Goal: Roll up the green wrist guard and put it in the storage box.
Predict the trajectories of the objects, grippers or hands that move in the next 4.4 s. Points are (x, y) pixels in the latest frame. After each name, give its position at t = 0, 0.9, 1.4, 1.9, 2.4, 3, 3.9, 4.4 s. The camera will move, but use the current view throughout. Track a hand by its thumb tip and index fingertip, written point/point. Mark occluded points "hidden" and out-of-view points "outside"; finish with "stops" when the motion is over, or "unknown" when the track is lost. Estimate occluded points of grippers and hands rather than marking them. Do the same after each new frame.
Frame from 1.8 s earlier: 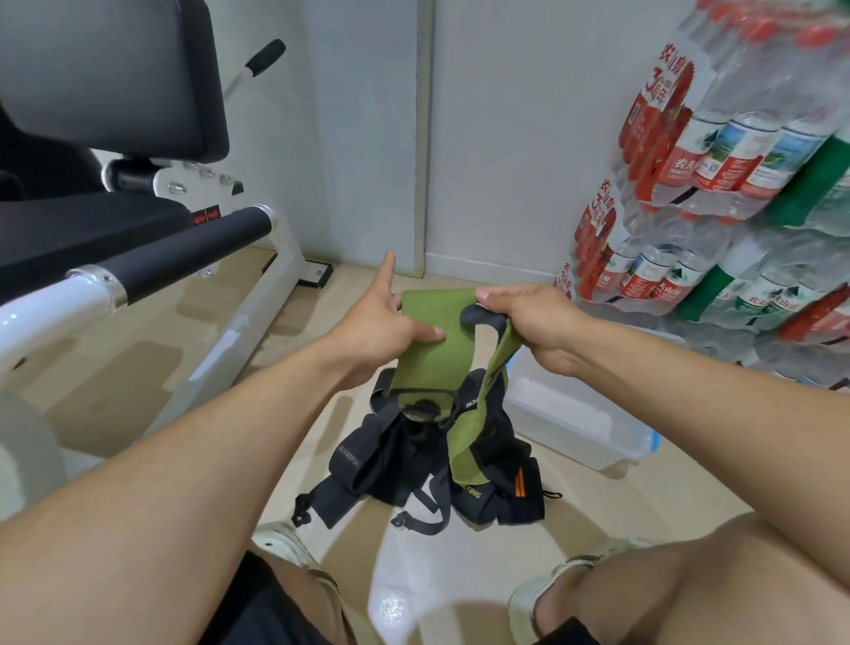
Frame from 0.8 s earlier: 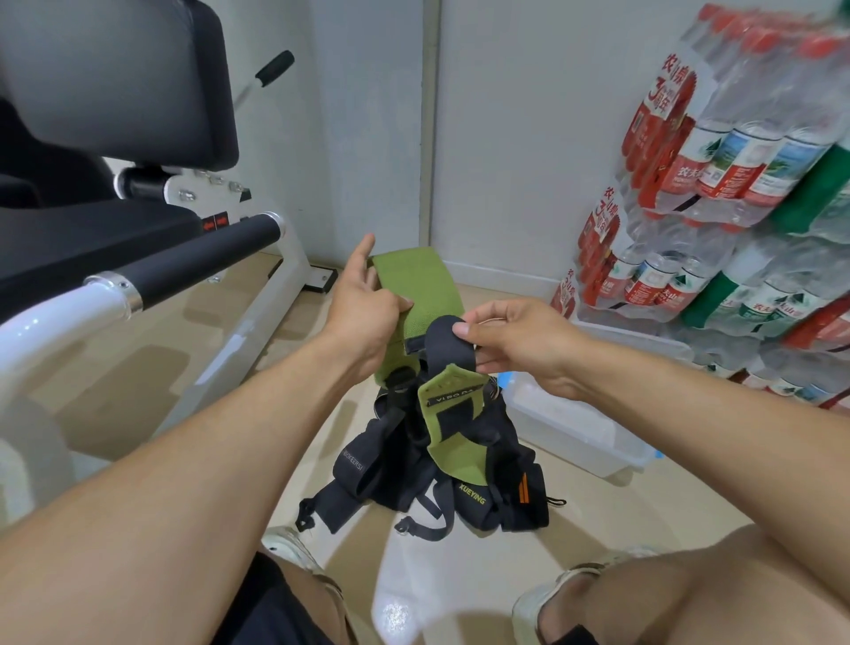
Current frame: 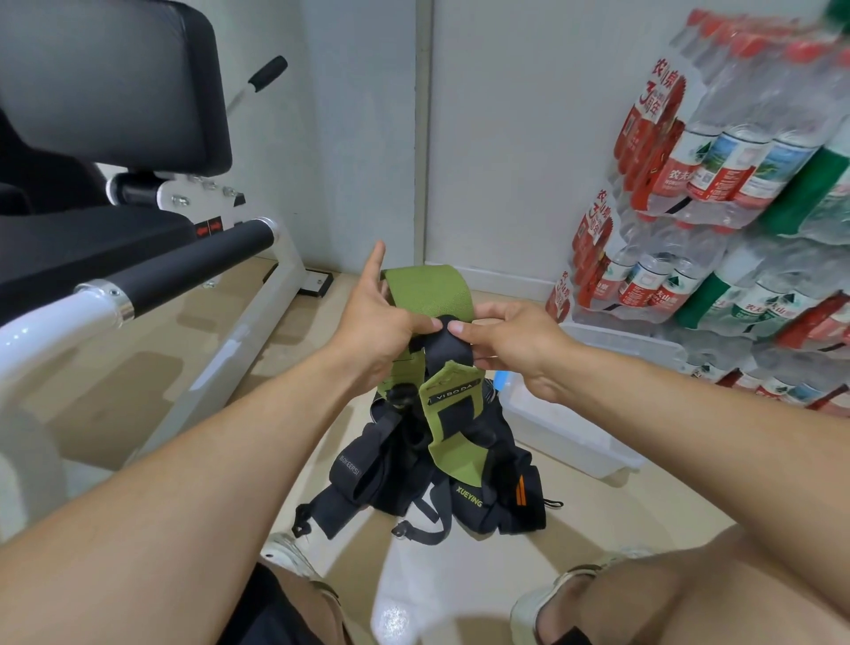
green wrist guard: (436, 348) (428, 355) (417, 378) (416, 398) (430, 394) (440, 372) (413, 394) (431, 391)
left hand: (437, 332)/(382, 249) (423, 300)/(350, 258) (369, 275)/(324, 262) (448, 294)/(399, 249) (462, 324)/(432, 273) (443, 288)/(427, 317) (427, 296)/(413, 302) (451, 317)/(438, 303)
right hand: (449, 326)/(453, 320) (441, 361)/(447, 361) (465, 447)/(474, 437) (480, 306)/(461, 302) (451, 344)/(446, 367) (487, 286)/(474, 282) (445, 337)/(444, 310) (463, 297)/(455, 311)

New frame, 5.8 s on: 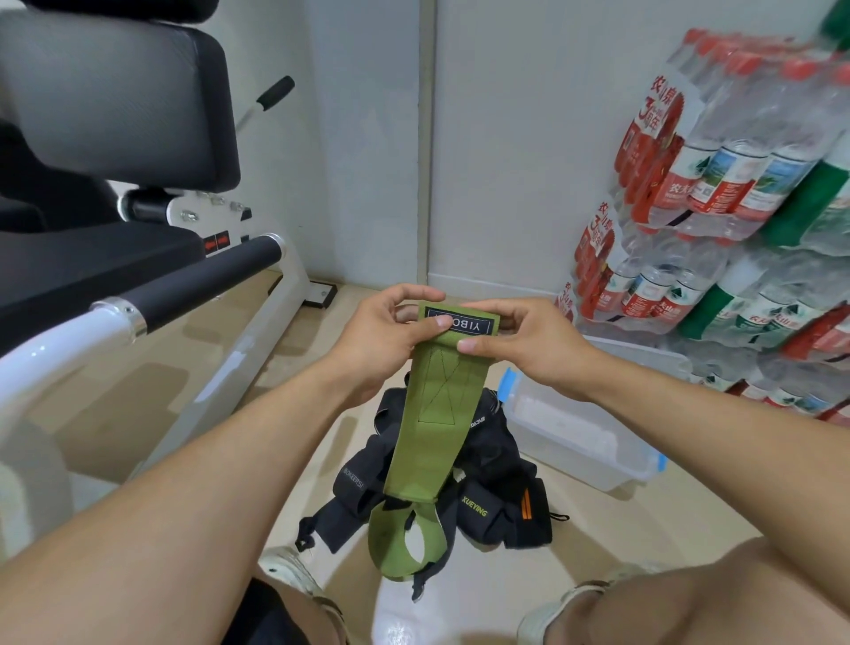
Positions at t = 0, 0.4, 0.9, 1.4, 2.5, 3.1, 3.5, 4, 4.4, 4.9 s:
green wrist guard: (436, 412) (446, 403) (448, 411) (446, 412) (449, 414) (453, 408) (456, 406) (463, 401) stops
left hand: (447, 321)/(443, 301) (459, 307)/(444, 317) (438, 327)/(420, 307) (450, 349)/(440, 311) (459, 344)/(453, 326) (458, 362)/(454, 319) (459, 356)/(455, 326) (469, 321)/(472, 335) (460, 337)/(454, 315) (461, 346)/(456, 311)
right hand: (461, 348)/(452, 309) (464, 335)/(474, 315) (464, 345)/(459, 314) (462, 362)/(457, 317) (468, 354)/(457, 314) (473, 358)/(459, 320) (471, 360)/(462, 327) (474, 350)/(469, 313) stops

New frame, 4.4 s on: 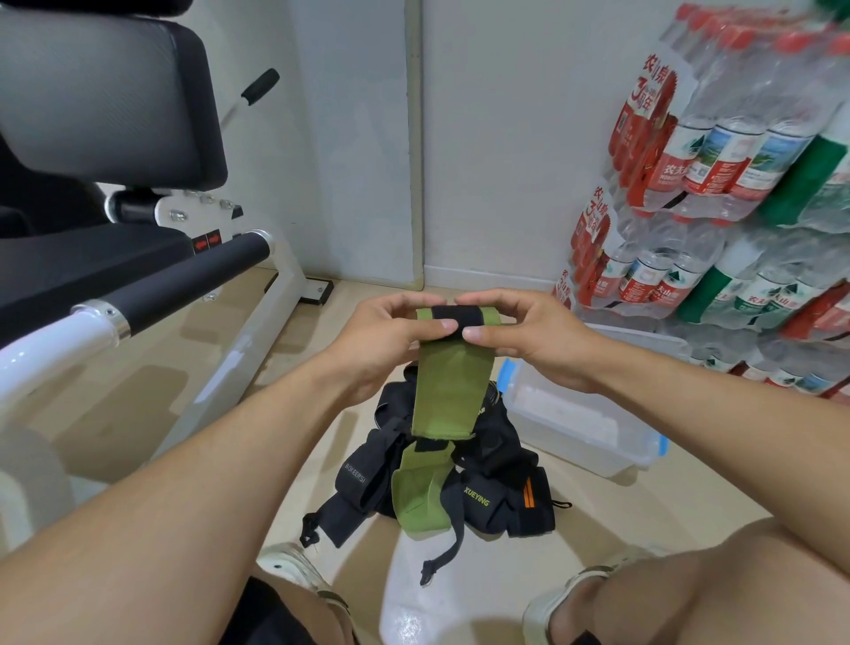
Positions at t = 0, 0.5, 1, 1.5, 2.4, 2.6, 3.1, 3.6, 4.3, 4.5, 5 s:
green wrist guard: (449, 388) (454, 389) (459, 388) (451, 387) (464, 368) (463, 370) (453, 372) (458, 358) (454, 355) stops
left hand: (453, 328)/(447, 307) (454, 337)/(449, 303) (450, 304)/(452, 314) (453, 334)/(445, 310) (460, 316)/(457, 325) (455, 301)/(461, 317) (452, 332)/(447, 306) (453, 349)/(450, 309) (457, 301)/(468, 320) (459, 302)/(464, 330) (458, 310)/(449, 305)
right hand: (467, 334)/(457, 302) (468, 342)/(460, 308) (469, 345)/(473, 311) (469, 312)/(454, 321) (473, 335)/(469, 290) (472, 339)/(469, 292) (474, 316)/(460, 304) (473, 338)/(462, 310) (467, 349)/(464, 297) (467, 348)/(466, 294) (475, 312)/(452, 303)

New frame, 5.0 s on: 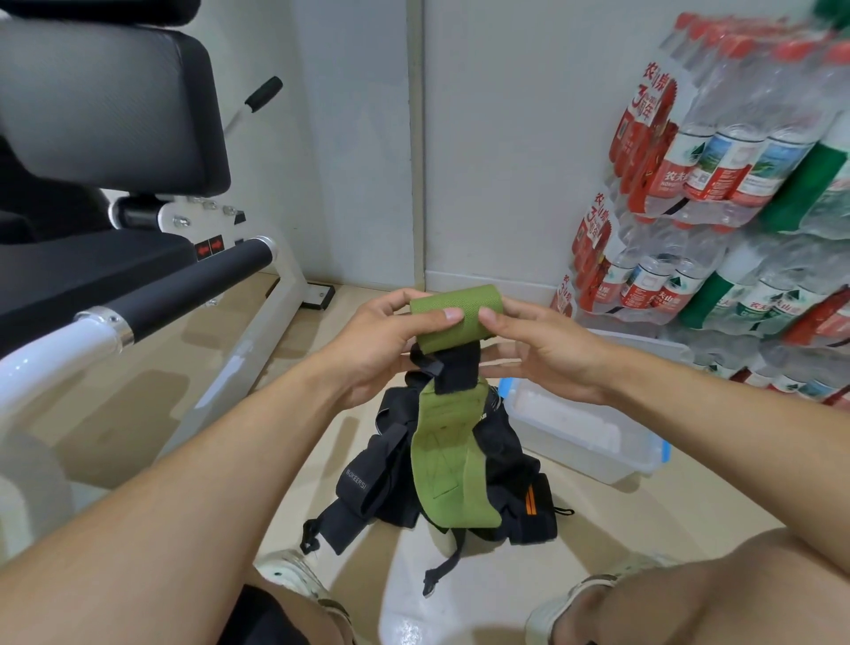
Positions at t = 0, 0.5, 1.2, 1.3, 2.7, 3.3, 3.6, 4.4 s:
green wrist guard: (453, 359) (455, 357) (456, 364) (457, 367) (462, 388) (469, 382) (464, 388) (470, 378)
left hand: (461, 316)/(451, 311) (461, 333)/(444, 323) (464, 365)/(446, 326) (463, 371)/(447, 330) (462, 343)/(448, 321) (460, 342)/(452, 310) (456, 326)/(448, 318) (452, 323)/(451, 314)
right hand: (477, 318)/(454, 309) (472, 313)/(449, 320) (470, 317)/(443, 331) (469, 326)/(444, 336) (470, 335)/(449, 319) (468, 350)/(456, 307) (468, 362)/(454, 314) (468, 348)/(459, 313)

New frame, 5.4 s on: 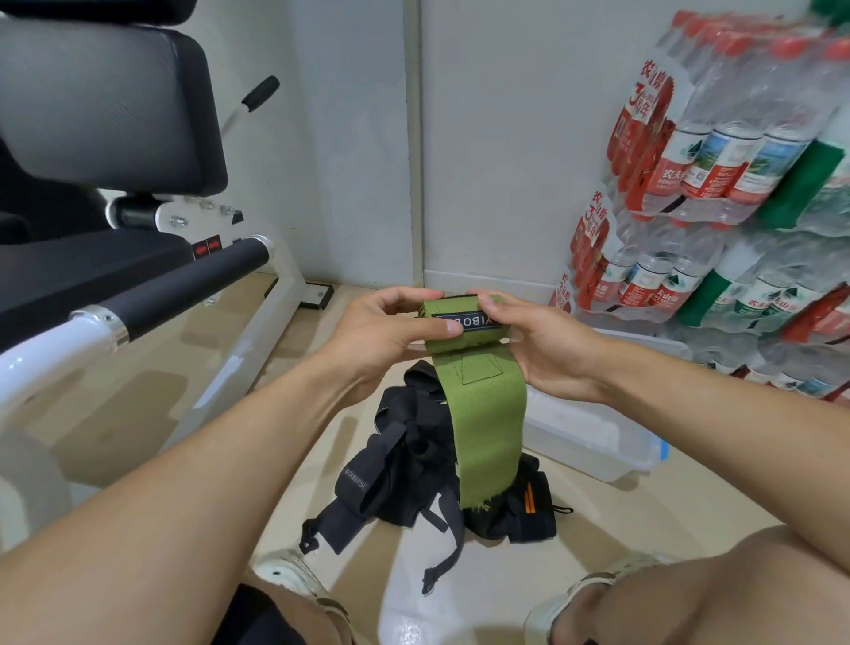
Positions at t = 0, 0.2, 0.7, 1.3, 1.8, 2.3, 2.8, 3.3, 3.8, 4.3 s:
green wrist guard: (473, 362) (472, 355) (474, 361) (477, 341) (482, 350) (473, 339) (469, 330) (459, 352) (466, 360) (464, 362)
left hand: (457, 334)/(446, 303) (457, 347)/(447, 308) (458, 346)/(453, 316) (454, 323)/(442, 297) (463, 341)/(447, 310) (463, 331)/(452, 306) (455, 329)/(448, 314) (439, 306)/(450, 312) (447, 330)/(449, 317) (450, 335)/(455, 325)
right hand: (475, 303)/(451, 304) (471, 311)/(449, 314) (471, 339)/(452, 307) (488, 284)/(459, 288) (486, 291)/(447, 314) (466, 297)/(464, 293) (459, 332)/(462, 297) (457, 345)/(454, 295) (468, 324)/(456, 303) (468, 349)/(456, 312)

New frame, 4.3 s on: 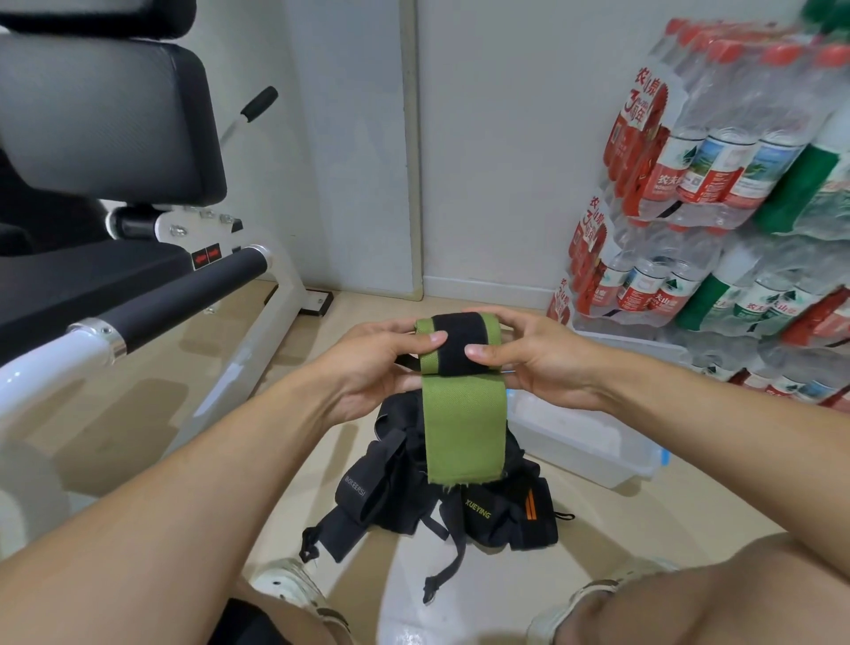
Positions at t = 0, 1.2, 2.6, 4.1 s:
green wrist guard: (462, 370) (468, 379) (463, 358) (469, 353)
left hand: (447, 342)/(453, 332) (458, 341)/(463, 341) (457, 345)/(449, 330) (469, 373)/(459, 349)
right hand: (466, 356)/(454, 319) (465, 374)/(457, 339) (470, 338)/(452, 345) (469, 351)/(457, 333)

